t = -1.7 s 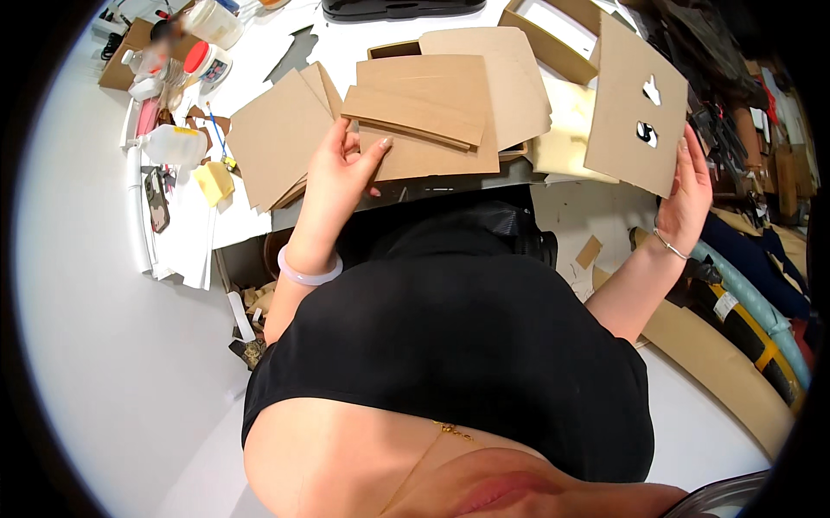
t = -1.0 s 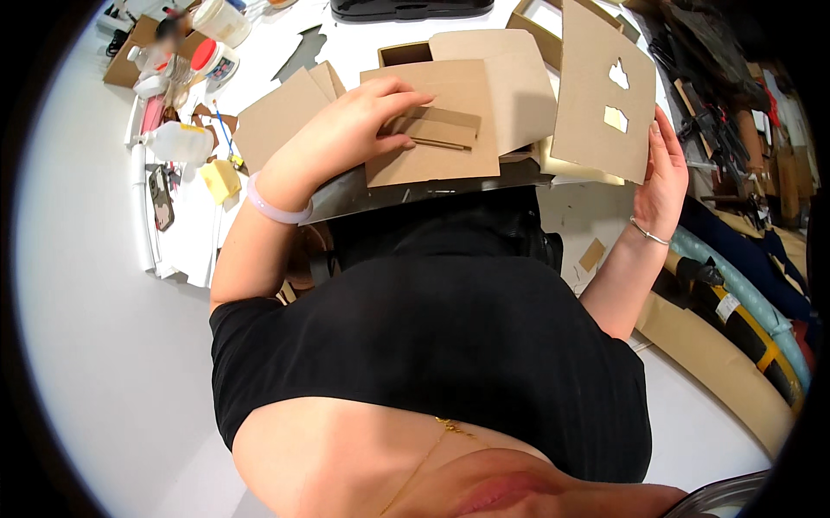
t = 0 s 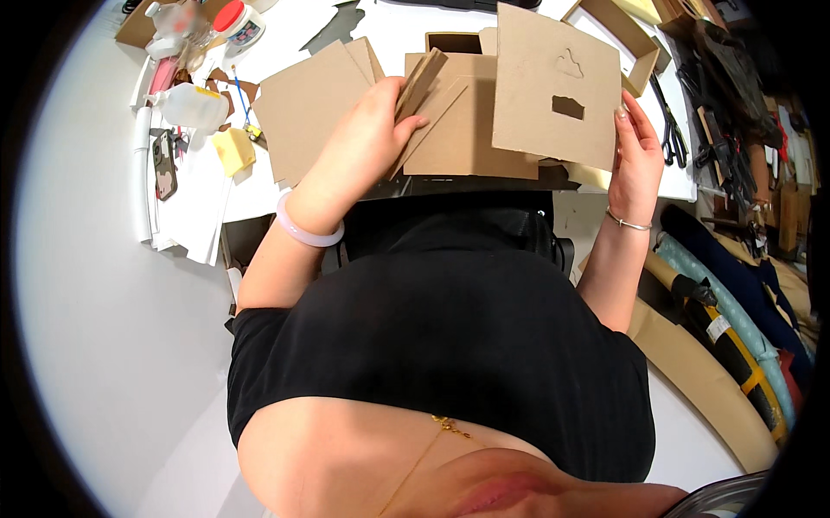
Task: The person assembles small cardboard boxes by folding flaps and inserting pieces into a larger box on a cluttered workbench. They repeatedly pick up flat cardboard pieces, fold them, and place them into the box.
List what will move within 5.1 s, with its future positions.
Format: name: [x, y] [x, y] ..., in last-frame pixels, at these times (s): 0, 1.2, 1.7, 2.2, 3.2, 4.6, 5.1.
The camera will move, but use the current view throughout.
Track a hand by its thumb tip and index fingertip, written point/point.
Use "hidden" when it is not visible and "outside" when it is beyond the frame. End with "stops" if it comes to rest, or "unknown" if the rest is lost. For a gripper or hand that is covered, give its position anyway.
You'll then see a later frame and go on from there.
cardboard sheet with two cutouts: [556, 88] [488, 121] [478, 112] [469, 121] [663, 186] [626, 155] [635, 160]
bundle of cardboard strips: [418, 88] [490, 95] [487, 113] [476, 121] [670, 195] [630, 157] [630, 157]
plain brown cardboard square: [464, 129] hidden hidden hidden hidden [605, 192] [614, 204]
left hand: [418, 112]/[402, 85] [487, 122]/[478, 83] [436, 106]/[419, 63] [391, 141]/[384, 120] [573, 199]/[578, 189] [593, 187]/[601, 134] [600, 193]/[606, 141]
right hand: [620, 112]/[621, 95] [555, 142]/[560, 137] [516, 172]/[498, 180] [521, 176]/[505, 187] [671, 241]/[660, 238] [632, 190]/[619, 200] [636, 206]/[621, 214]

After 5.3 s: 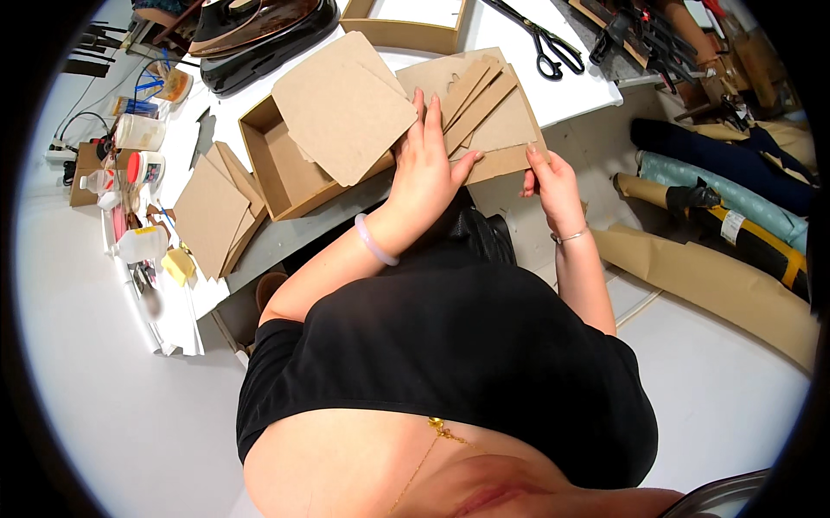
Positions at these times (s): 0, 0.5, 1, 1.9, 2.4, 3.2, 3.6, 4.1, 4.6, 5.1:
cardboard sheet with two cutouts: [475, 104] [481, 105] [478, 108] [475, 112] [483, 111] [494, 122] [491, 128] [494, 121] [492, 114] [490, 115]
bundle of cardboard strips: [476, 101] [476, 101] [476, 101] [494, 116] [507, 122] [522, 139] [519, 131] [506, 111] [500, 108] [500, 106]
plain brown cardboard square: [501, 161] [548, 181] [627, 108] [560, 100] [540, 93] [548, 86] [537, 76] [544, 68] [720, 96] [683, 147]
left hand: [474, 156]/[433, 101] [480, 151]/[439, 96] [484, 167]/[438, 106] [457, 126]/[417, 94] [447, 123]/[438, 95] [464, 131]/[452, 106] [467, 133]/[460, 119] [458, 133]/[455, 125] [452, 134]/[450, 125] [445, 133]/[445, 124]
right hand: [531, 148]/[524, 163] [620, 174]/[606, 189] [666, 177]/[646, 178] [586, 158]/[565, 142] [576, 147]/[550, 136] [593, 131]/[570, 122] [591, 116]/[570, 106] [592, 115]/[576, 105] [708, 133]/[695, 115] [715, 188]/[710, 180]

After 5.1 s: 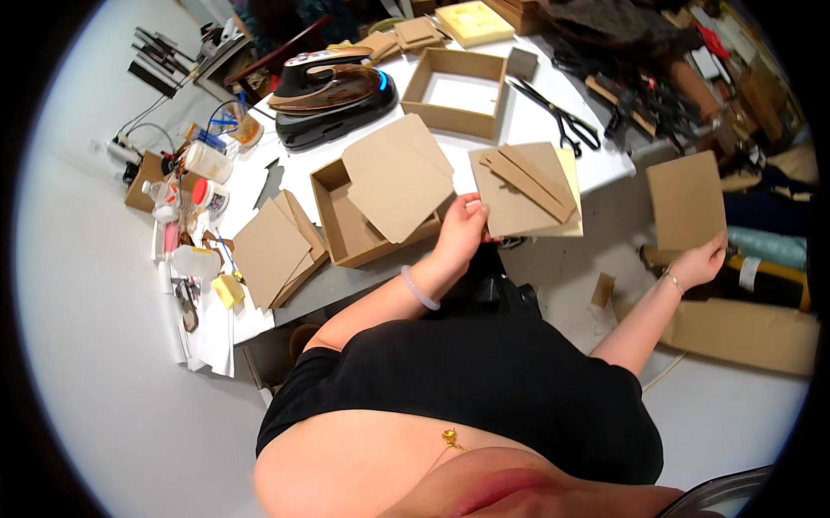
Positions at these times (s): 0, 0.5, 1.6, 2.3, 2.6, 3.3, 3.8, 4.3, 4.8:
cardboard sheet with two cutouts: [521, 190] [517, 170] [441, 149] [403, 148] [397, 150] [371, 160] [336, 174] [312, 183] [296, 191]
bundle of cardboard strips: [529, 183] [528, 161] [448, 133] [407, 129] [402, 135] [374, 154] [337, 167] [315, 173] [296, 183]
plain brown cardboard square: [687, 202] [618, 206] [538, 183] [534, 190] [529, 190] [524, 187] [528, 179] [524, 176] [544, 114]
left hand: [484, 205]/[484, 198] [471, 193]/[470, 179] [386, 180]/[386, 167] [348, 181]/[352, 169] [344, 190]/[347, 177] [330, 205]/[337, 191] [299, 218]/[305, 203] [278, 233]/[284, 217] [265, 242]/[267, 229]
right hand: [721, 234]/[717, 228] [660, 185]/[647, 181] [567, 140]/[561, 140] [585, 180]/[594, 179] [566, 202]/[570, 201] [566, 212]/[577, 207] [575, 205]/[586, 197] [575, 188]/[572, 199] [587, 156]/[578, 157]

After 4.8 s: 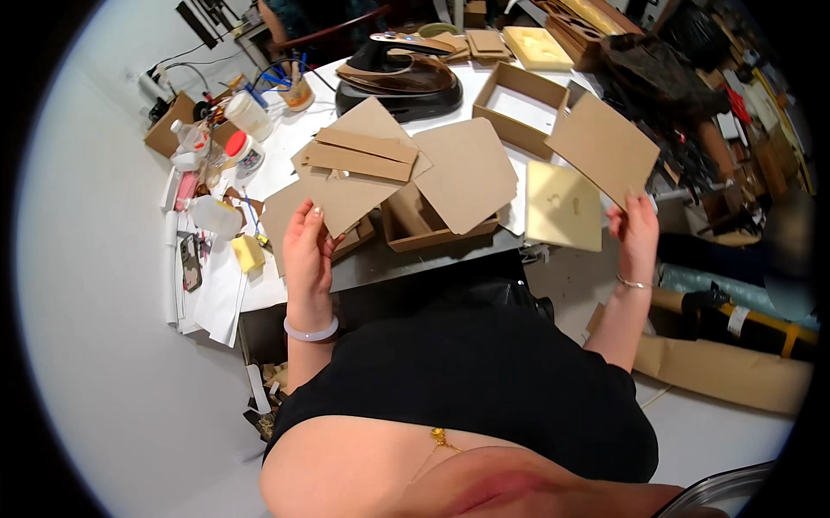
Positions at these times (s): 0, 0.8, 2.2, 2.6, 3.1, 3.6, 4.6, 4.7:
cardboard sheet with two cutouts: [359, 163] [363, 168] [365, 167] [368, 165] [371, 166] [371, 167] [414, 155] [414, 155]
bundle of cardboard strips: [361, 155] [363, 161] [368, 160] [371, 158] [373, 158] [374, 158] [416, 148] [417, 148]
plain brown cardboard square: [603, 148] [638, 124] [633, 112] [631, 115] [631, 117] [628, 119] [630, 137] [630, 137]
left hand: [315, 208]/[317, 196] [323, 210]/[326, 197] [324, 207]/[327, 195] [326, 206]/[330, 194] [328, 205]/[332, 194] [329, 206]/[332, 193] [366, 188]/[368, 177] [368, 188]/[368, 177]
right hand: [632, 191]/[623, 190] [622, 167]/[622, 171] [620, 170]/[618, 174] [617, 173]/[616, 177] [616, 175]/[615, 179] [614, 178]/[611, 181] [615, 194]/[614, 196] [615, 195]/[614, 196]

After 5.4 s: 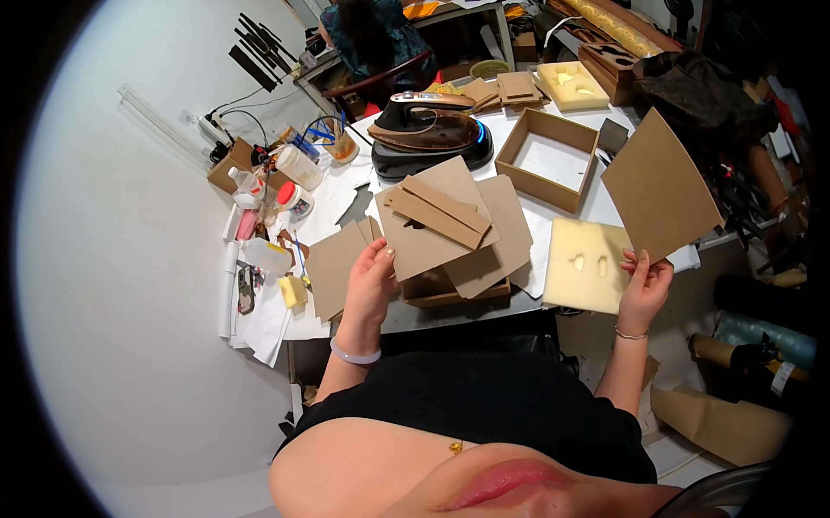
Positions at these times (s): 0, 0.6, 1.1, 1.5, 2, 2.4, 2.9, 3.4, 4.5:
cardboard sheet with two cutouts: [437, 219] [435, 222] [415, 221] [253, 264] [256, 280] [452, 231] [595, 274] [584, 261] [605, 269]
bundle of cardboard strips: [440, 212] [437, 215] [416, 215] [253, 246] [254, 275] [452, 224] [605, 270] [591, 258] [613, 263]
plain brown cardboard square: [659, 188] [657, 183] [649, 173] [423, 226] [344, 276] stops
yellow foam insert: [586, 264] [586, 264] [586, 264] [586, 264] [586, 264] [586, 264] [586, 264] [586, 264] [634, 248]
left hand: [390, 250]/[393, 238] [387, 255]/[390, 242] [367, 258]/[372, 245] [236, 309]/[236, 299] [240, 325]/[240, 311] [373, 258]/[382, 237] [560, 280]/[562, 270] [554, 273]/[552, 257] [573, 314]/[571, 272]
right hand: [643, 257]/[645, 256] [641, 255]/[644, 254] [639, 250]/[642, 246] [468, 274]/[465, 271] [366, 318]/[366, 315] [658, 302]/[655, 291] [625, 311]/[621, 299] [635, 297]/[623, 291] [637, 289]/[634, 285]

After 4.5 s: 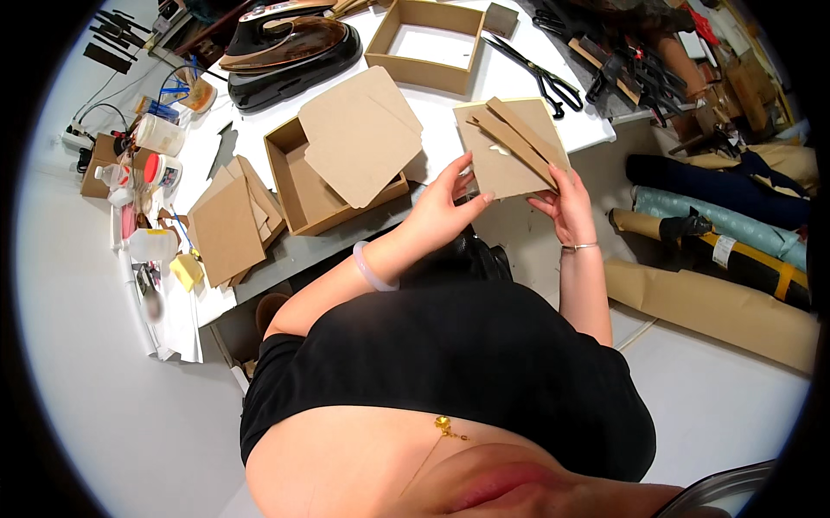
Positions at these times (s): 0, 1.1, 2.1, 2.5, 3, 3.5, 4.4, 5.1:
cardboard sheet with two cutouts: [511, 149] outside outside stops
bundle of cardboard strips: [519, 141] outside outside stops
plain brown cardboard square: [227, 233] [227, 233] [241, 231] [242, 227] [242, 227] [250, 219] [242, 223] [252, 222]
yellow foam insert: [545, 119] outside hidden hidden hidden hidden hidden hidden
notched pale cardboard sheets: [361, 136] [361, 136] [360, 133] [353, 93] [276, 173] [276, 113] [253, 83] [240, 182]
left hand: [488, 198]/[474, 155] [232, 261]/[245, 226] [240, 242]/[204, 247] [238, 238]/[210, 215] [244, 240]/[213, 227] [218, 244]/[207, 246] [189, 273]/[196, 257] [212, 248]/[195, 243]
right hand: [553, 164]/[548, 161] outside [386, 149]/[416, 85] [396, 121]/[399, 102] [315, 174]/[310, 158] [318, 121]/[320, 113] [296, 96]/[290, 85] [269, 177]/[270, 166]

